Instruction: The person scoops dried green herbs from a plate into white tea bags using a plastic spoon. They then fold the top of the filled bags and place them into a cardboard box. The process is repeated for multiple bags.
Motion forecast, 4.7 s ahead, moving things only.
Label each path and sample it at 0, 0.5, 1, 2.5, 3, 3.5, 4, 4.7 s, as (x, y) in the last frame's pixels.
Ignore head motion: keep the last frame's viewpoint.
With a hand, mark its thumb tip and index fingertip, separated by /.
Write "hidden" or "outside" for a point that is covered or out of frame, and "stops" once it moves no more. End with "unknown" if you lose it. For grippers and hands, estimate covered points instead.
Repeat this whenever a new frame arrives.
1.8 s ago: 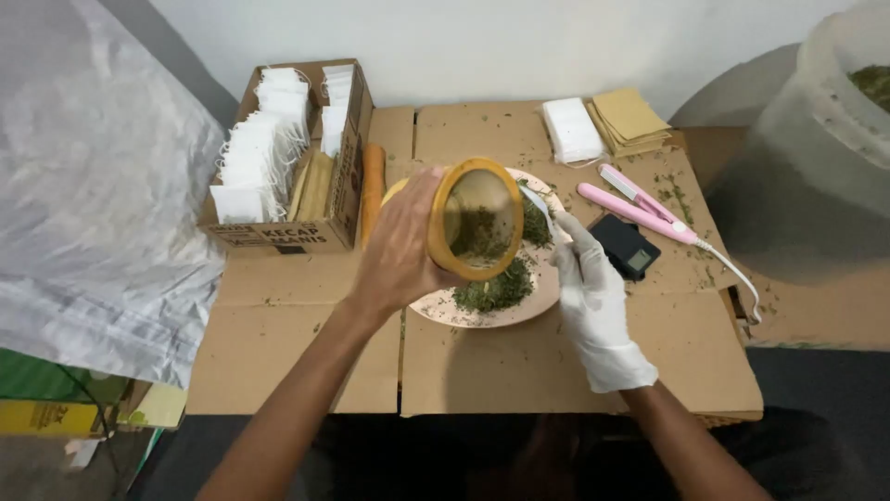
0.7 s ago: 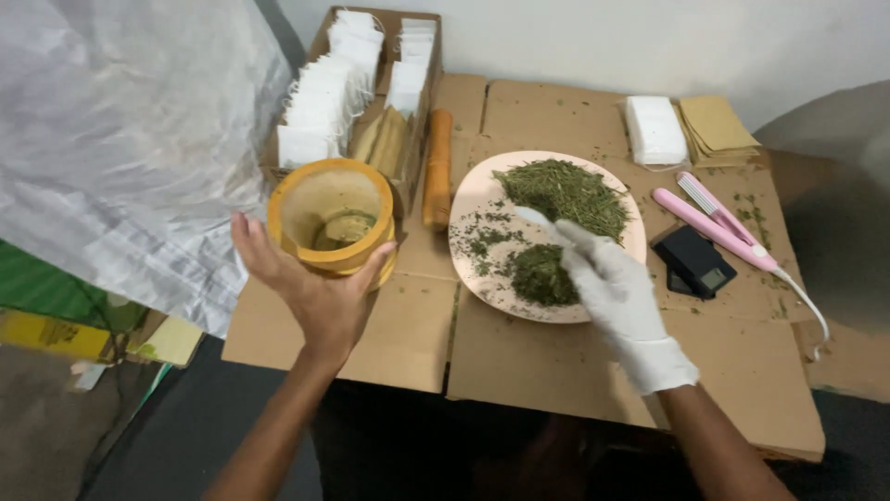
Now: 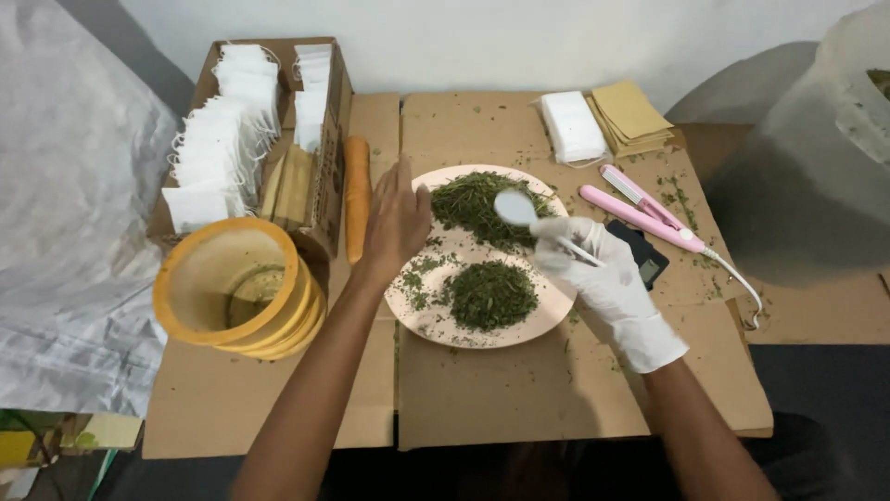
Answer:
white plastic spoon: (545, 231) (566, 264) (525, 278) (528, 241) (540, 237) (557, 238) (583, 245) (543, 238)
left hand: (421, 190)/(404, 159) (413, 186)/(397, 161) (416, 197)/(415, 175) stops
right hand: (531, 263)/(542, 227) (591, 234)/(574, 273) (535, 263)/(517, 274) (535, 246)/(529, 234) (551, 238)/(546, 231) (577, 233)/(561, 239) (606, 231)/(583, 238) (556, 236)/(542, 239)

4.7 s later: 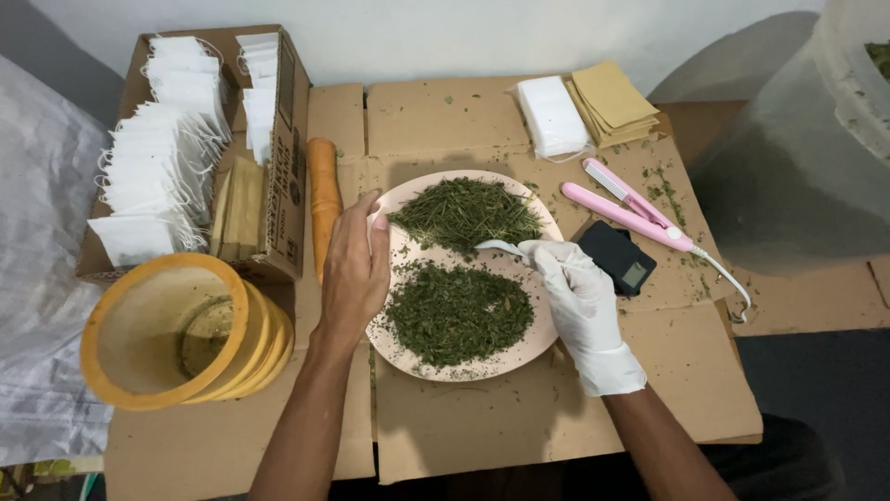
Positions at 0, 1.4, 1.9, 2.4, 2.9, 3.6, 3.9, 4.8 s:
white plastic spoon: (526, 255) (503, 256) (507, 261) (511, 271) (497, 279) (445, 259) (518, 265) (551, 281)
right hand: (539, 252)/(525, 256) (519, 257)/(505, 259) (521, 256)/(507, 263) (517, 259)/(504, 269) (507, 266)/(501, 284) (442, 248)/(442, 262) (501, 260)/(512, 276) (561, 280)/(567, 302)

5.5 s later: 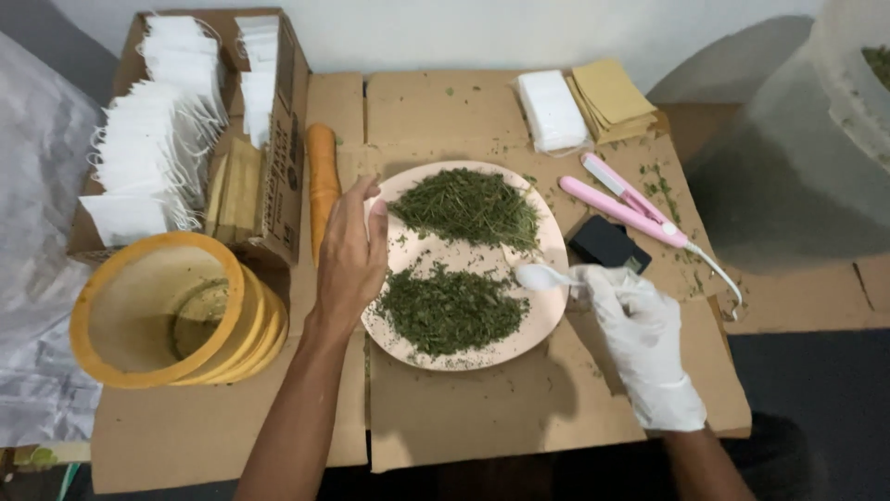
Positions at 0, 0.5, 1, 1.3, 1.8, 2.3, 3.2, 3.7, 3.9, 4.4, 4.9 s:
white plastic spoon: (574, 283) (529, 282) (569, 280) (556, 284) (546, 299) (530, 311) (522, 286) (531, 279) (539, 282) (536, 298) (520, 309)
right hand: (574, 274)/(577, 310) (528, 276)/(529, 290) (576, 275)/(570, 290) (564, 299)/(556, 294) (560, 309)/(551, 308) (540, 318)/(533, 306) (525, 312)/(522, 287) (524, 285)/(531, 271) (536, 280)/(543, 270) (535, 322)/(544, 285) (573, 251)/(574, 235)

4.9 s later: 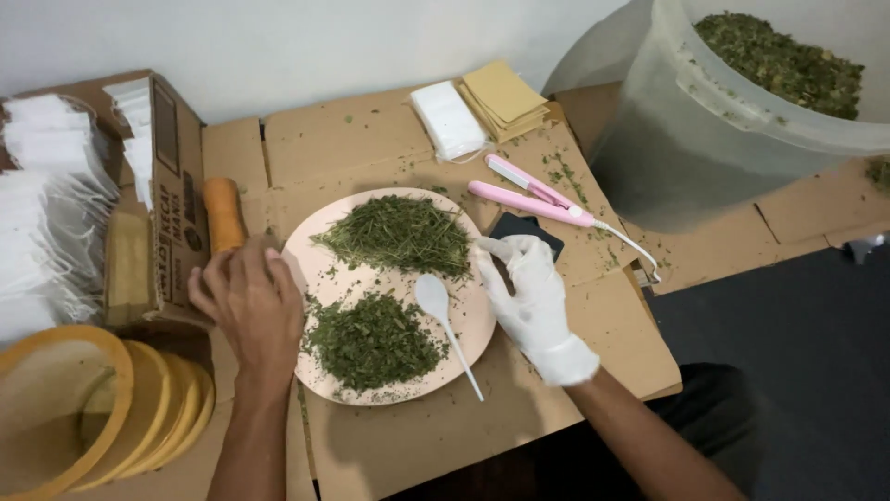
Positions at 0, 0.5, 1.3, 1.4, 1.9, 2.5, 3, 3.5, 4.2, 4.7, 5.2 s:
white tea bag: hidden hidden hidden hidden hidden hidden (492, 133) (480, 130) (364, 213) (320, 231) (355, 258)
pack of white tea bags: (448, 120) (448, 120) (452, 110) (451, 111) (453, 113) (464, 119) (462, 123) (460, 118) (454, 126) (439, 132) (416, 139)
left hand: (272, 250)/(265, 238) (371, 209)/(375, 187) (440, 114)/(440, 120) (439, 115)/(438, 121) (475, 149)/(471, 100) (483, 141)/(477, 119) (482, 139)/(475, 127) (470, 166)/(472, 131) (371, 214)/(356, 191) (319, 229)/(305, 208) (347, 249)/(339, 232)
right hand: (477, 260)/(477, 243) (476, 254)/(478, 235) (464, 183)/(466, 109) (475, 187)/(471, 110) (469, 128)/(467, 123) (479, 146)/(484, 127) (475, 136)/(481, 133) (513, 120)/(510, 119) (495, 173)/(495, 158) (468, 183)/(455, 136) (388, 253)/(394, 215)

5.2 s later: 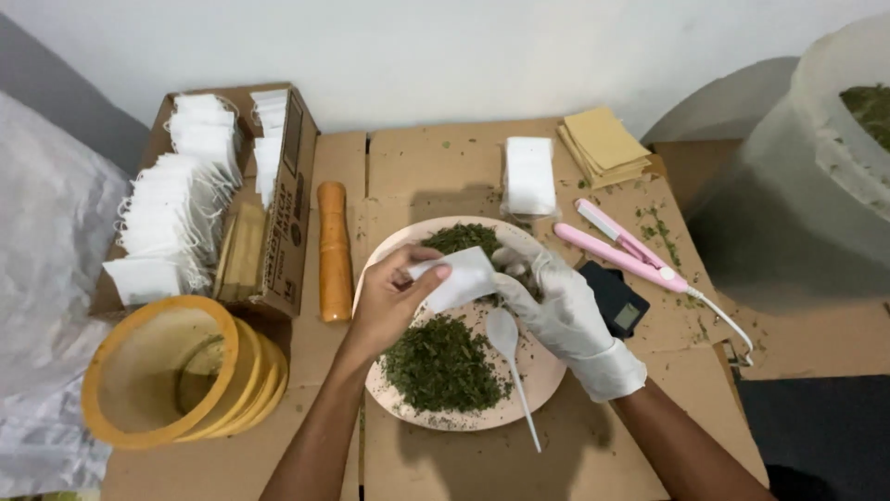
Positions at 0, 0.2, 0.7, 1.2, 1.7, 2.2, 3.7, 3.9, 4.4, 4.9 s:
white tea bag: (453, 278) (458, 287) (456, 309) (456, 302) (456, 298) (460, 302) (469, 296) (472, 299) (469, 305) (465, 297)
left hand: (448, 269)/(443, 251) (447, 279)/(449, 276) (475, 310)/(469, 281) (467, 283)/(466, 272) (464, 277)/(462, 279) (466, 279)/(472, 280) (465, 288)/(477, 278) (468, 290)/(483, 279) (477, 292)/(490, 288) (471, 283)/(486, 279)
right hand: (485, 278)/(494, 243) (488, 292)/(487, 283) (486, 311)/(484, 312) (488, 305)/(485, 289) (474, 319)/(483, 281) (486, 322)/(474, 295) (489, 320)/(485, 287) (483, 320)/(484, 286) (486, 335)/(474, 306) (473, 301)/(489, 301)

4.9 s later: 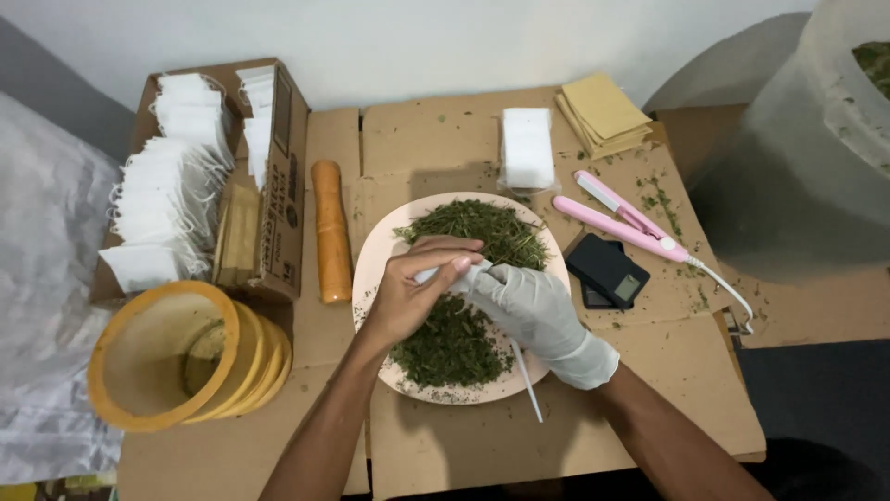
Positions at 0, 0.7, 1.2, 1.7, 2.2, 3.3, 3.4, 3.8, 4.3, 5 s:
white plastic spoon: (517, 352) (517, 352) (517, 352) (517, 352) (517, 352) (504, 259) (492, 267) (499, 276) (501, 270) (482, 270)
white tea bag: (459, 276) (462, 281) (462, 281) (478, 282) (418, 285) (400, 288) (400, 290) (404, 290) (402, 292) (415, 300)
left hand: (465, 261)/(480, 256) (476, 268)/(488, 266) (474, 268)/(483, 268) (490, 296)/(495, 252) (434, 301)/(428, 254) (422, 302)/(408, 256) (421, 302)/(407, 256) (425, 306)/(411, 256) (424, 307)/(410, 256) (437, 324)/(423, 269)
right hand: (468, 279)/(483, 279) (479, 300)/(467, 277) (471, 305)/(457, 282) (477, 309)/(478, 279) (505, 314)/(496, 290) (524, 235)/(525, 236) (510, 237)/(516, 238) (522, 245)/(526, 252) (534, 240)/(534, 244) (509, 244)/(512, 245)

